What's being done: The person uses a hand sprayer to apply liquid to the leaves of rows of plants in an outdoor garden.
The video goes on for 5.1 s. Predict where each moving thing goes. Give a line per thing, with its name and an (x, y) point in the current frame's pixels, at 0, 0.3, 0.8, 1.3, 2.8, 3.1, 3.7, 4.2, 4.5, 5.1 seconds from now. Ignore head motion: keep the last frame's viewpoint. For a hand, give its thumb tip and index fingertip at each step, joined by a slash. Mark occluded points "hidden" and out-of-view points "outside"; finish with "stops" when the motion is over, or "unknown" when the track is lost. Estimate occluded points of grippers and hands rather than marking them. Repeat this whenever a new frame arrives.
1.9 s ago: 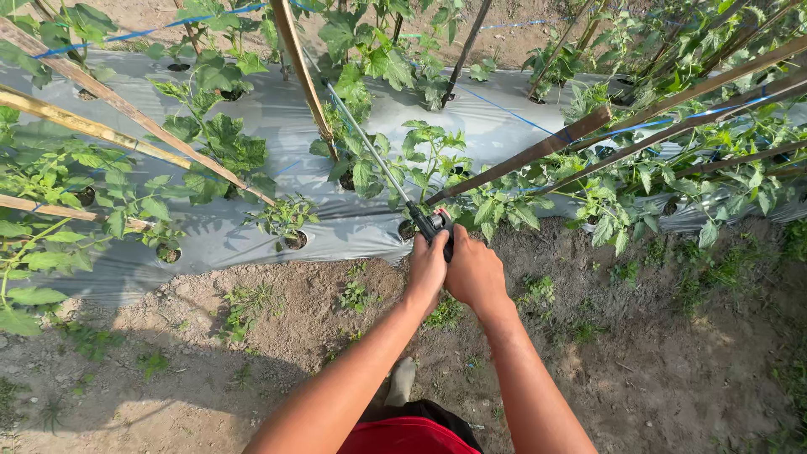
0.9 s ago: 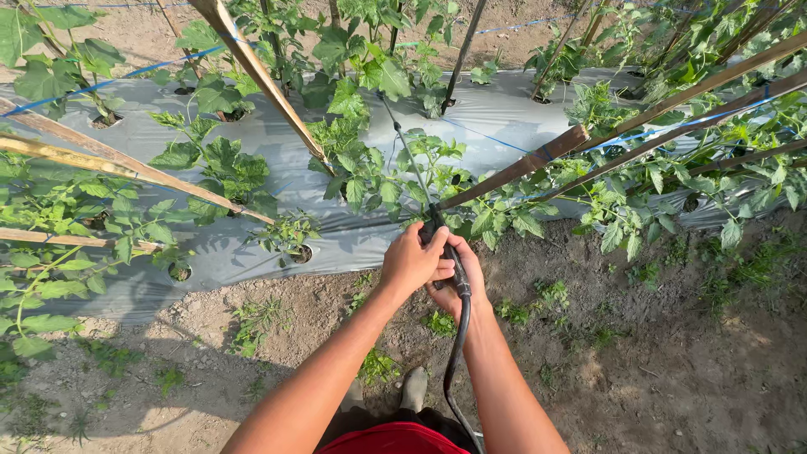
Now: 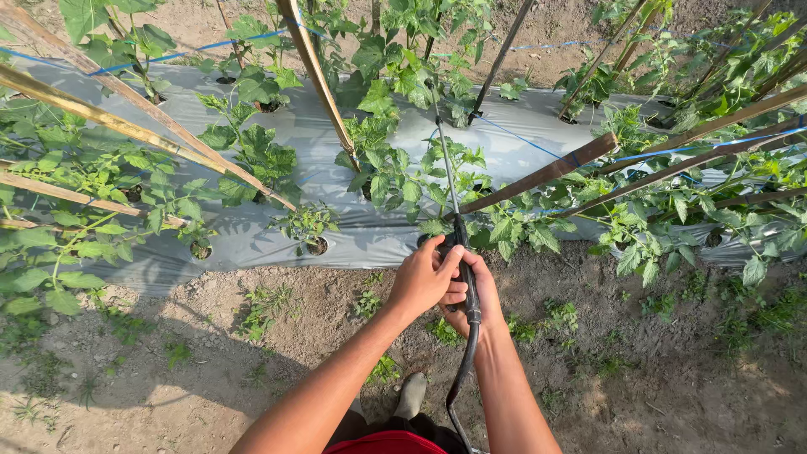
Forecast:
metal sprayer wand with black handle and hose: (455, 208) (453, 209) (440, 336) (435, 441) (483, 339) (440, 283) (427, 247) (457, 240) (485, 242) (532, 298)
left hand: (461, 252)/(441, 238) (462, 258)/(451, 245) (453, 362)/(445, 368) outside (503, 348)/(502, 348) (481, 300)/(470, 298) (477, 271)/(464, 262) (509, 253)/(502, 250) (537, 258)/(527, 255) (592, 325)/(566, 312)
right hand: (463, 249)/(446, 258) (456, 275)/(443, 277) (441, 424)/(458, 396) outside (539, 416)/(536, 389) (489, 341)/(501, 321) (488, 306)/(490, 278) (522, 286)/(519, 265) (545, 287)/(544, 269) (594, 351)/(586, 321)

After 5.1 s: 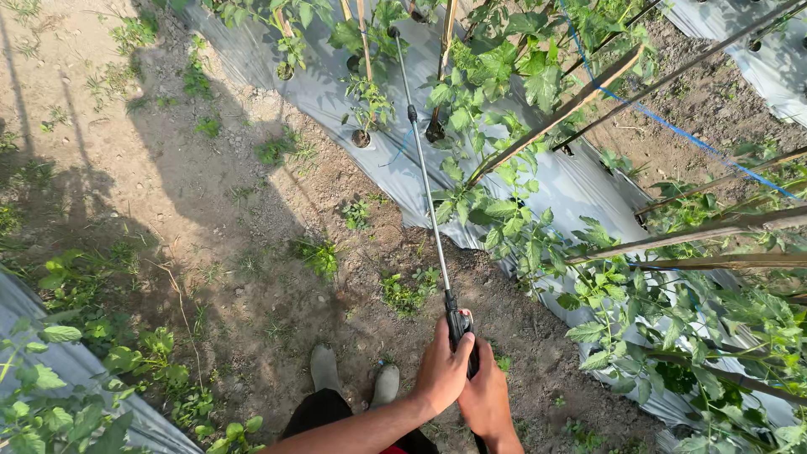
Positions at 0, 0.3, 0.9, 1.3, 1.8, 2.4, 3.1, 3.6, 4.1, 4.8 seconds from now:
metal sprayer wand with black handle and hose: (446, 284) (433, 307) (425, 264) (419, 203) (431, 208) (422, 201) (423, 198) (424, 182) (423, 182) (400, 156)
left hand: (470, 337)/(462, 316) (452, 357)/(447, 335) (441, 304)/(434, 295) (439, 232)/(422, 221) (452, 260)/(423, 225) (447, 249)/(415, 219) (447, 238)/(421, 222) (446, 225)/(420, 205) (431, 221)/(417, 210) (400, 198)/(396, 183)
right hand: (454, 362)/(472, 341) (442, 384)/(461, 360) (426, 325)/(436, 318) (429, 245)/(421, 252) (450, 253)/(433, 260) (445, 248)/(423, 259) (440, 249)/(425, 258) (436, 237)/(421, 243) (418, 230)/(411, 239) (383, 203)/(391, 207)

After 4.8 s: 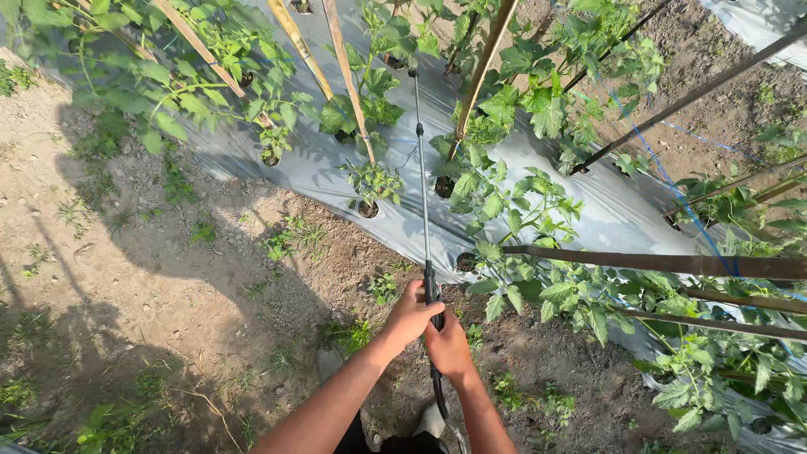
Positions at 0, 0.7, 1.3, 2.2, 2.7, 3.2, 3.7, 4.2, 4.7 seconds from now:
metal sprayer wand with black handle and hose: (427, 255) (421, 214) (422, 188) (407, 197) (419, 199) (406, 197) (427, 197) (424, 189) (433, 181)
left hand: (441, 305)/(429, 282) (415, 271)/(413, 243) (392, 262)/(389, 238) (407, 266)/(393, 245) (414, 267)/(400, 246) (409, 266)/(396, 246) (420, 270)/(414, 235) (421, 267)/(422, 234) (423, 267)/(429, 235)
right hand: (426, 318)/(433, 313) (406, 276)/(420, 267) (395, 236)/(408, 243) (390, 253)/(419, 244) (397, 253)/(423, 247) (394, 254)/(418, 246) (419, 242)/(401, 238) (431, 231)/(402, 220) (438, 227)/(408, 214)

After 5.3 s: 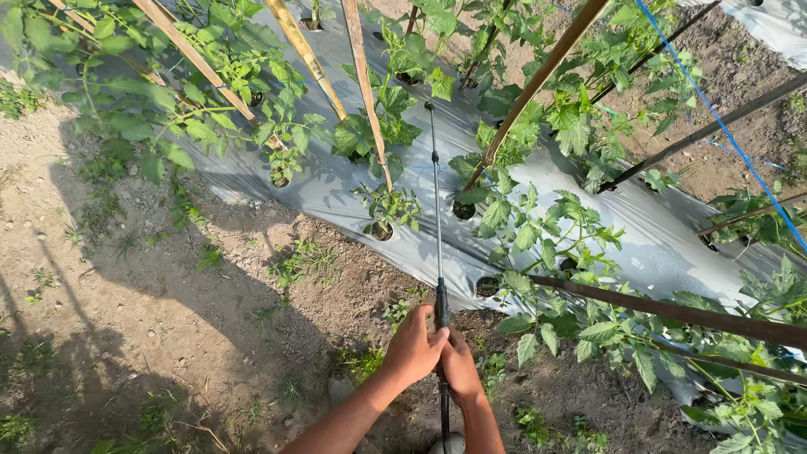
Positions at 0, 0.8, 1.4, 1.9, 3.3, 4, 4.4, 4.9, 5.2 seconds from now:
metal sprayer wand with black handle and hose: (440, 272) (509, 431) (470, 425) (356, 382) (270, 140) (269, 84) (270, 52) (286, 59) (269, 81)
left hand: (445, 329)/(428, 308) outside/(516, 451) outside (383, 403)/(367, 403) (273, 203)/(276, 175) (267, 156)/(273, 138) (267, 122)/(277, 103) (272, 123)/(278, 109) (268, 133)/(277, 127)
right hand: (438, 335)/(430, 332) outside outside outside/(398, 436) (251, 216)/(285, 212) (249, 151)/(285, 155) (255, 123)/(300, 121) (260, 129)/(306, 125) (255, 136)/(285, 140)

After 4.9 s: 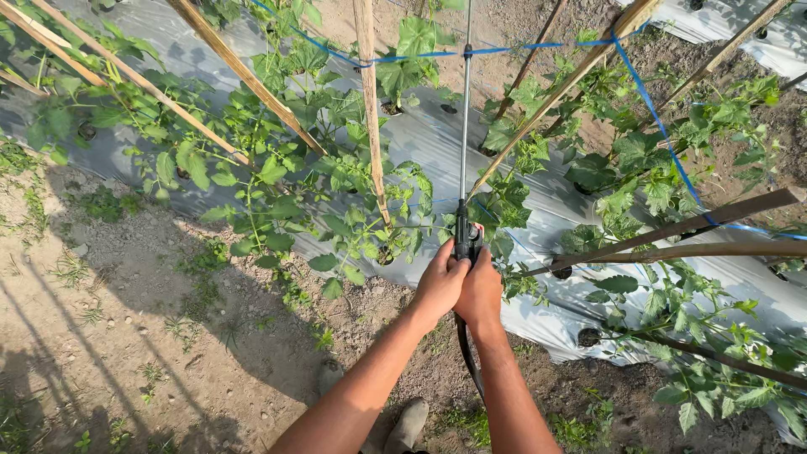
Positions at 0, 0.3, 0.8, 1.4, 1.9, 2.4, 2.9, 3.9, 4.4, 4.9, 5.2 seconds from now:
metal sprayer wand with black handle and hose: (462, 194) (433, 209) (447, 191) (427, 209) (438, 205) (438, 207) (445, 206) (467, 208) (472, 282) (483, 315) (480, 312)
left hand: (467, 263)/(454, 239) (451, 266)/(443, 250) (457, 245)/(441, 225) (446, 261)/(429, 247) (457, 263)/(439, 240) (457, 269)/(439, 242) (459, 270)/(444, 242) (470, 259)/(445, 244) (514, 328)/(498, 318) (535, 388)/(516, 370) (529, 386)/(515, 374)
right hand: (447, 265)/(482, 251) (434, 268)/(456, 263) (436, 249)/(442, 251) (427, 263)/(432, 264) (447, 238)/(442, 249) (449, 239)/(443, 251) (454, 241)/(448, 255) (467, 267)/(448, 266) (494, 352)/(501, 332) (517, 404)/(514, 384) (513, 396)/(512, 377)

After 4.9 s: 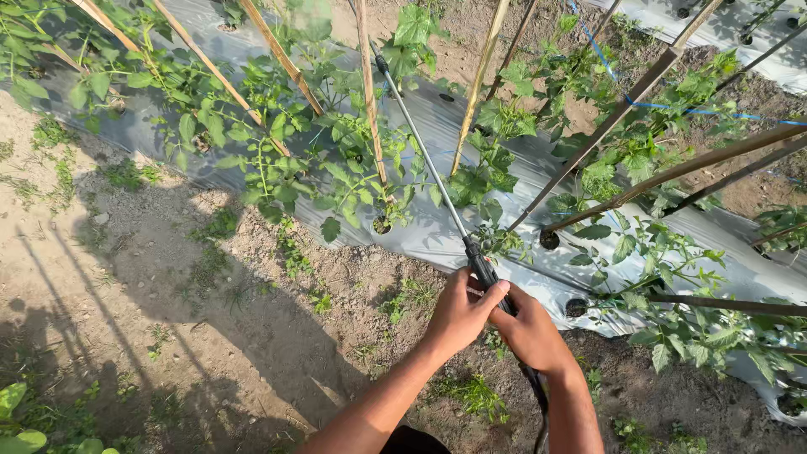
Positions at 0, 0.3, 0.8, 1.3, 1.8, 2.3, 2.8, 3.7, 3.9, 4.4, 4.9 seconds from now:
metal sprayer wand with black handle and hose: (463, 232) (461, 232) (478, 205) (476, 166) (472, 183) (476, 188) (481, 184) (479, 219) (479, 258) (498, 360) (461, 422)
left hand: (505, 286)/(491, 281) (501, 288)/(491, 287) (522, 249)/(505, 255) (529, 200)/(504, 193) (514, 212)/(497, 212) (511, 222)/(504, 230) (521, 223)/(505, 220) (511, 240)/(493, 247) (506, 273)/(494, 275) (523, 393)/(515, 388) outside/(480, 448)
right hand: (490, 306)/(491, 297) (488, 303)/(490, 294) (518, 270)/(519, 252) (518, 225)/(519, 212) (507, 229)/(510, 222) (492, 227)/(496, 243) (501, 207)/(498, 218) (503, 284)/(495, 274) (508, 334)/(505, 310) (514, 450)/(521, 412) outside

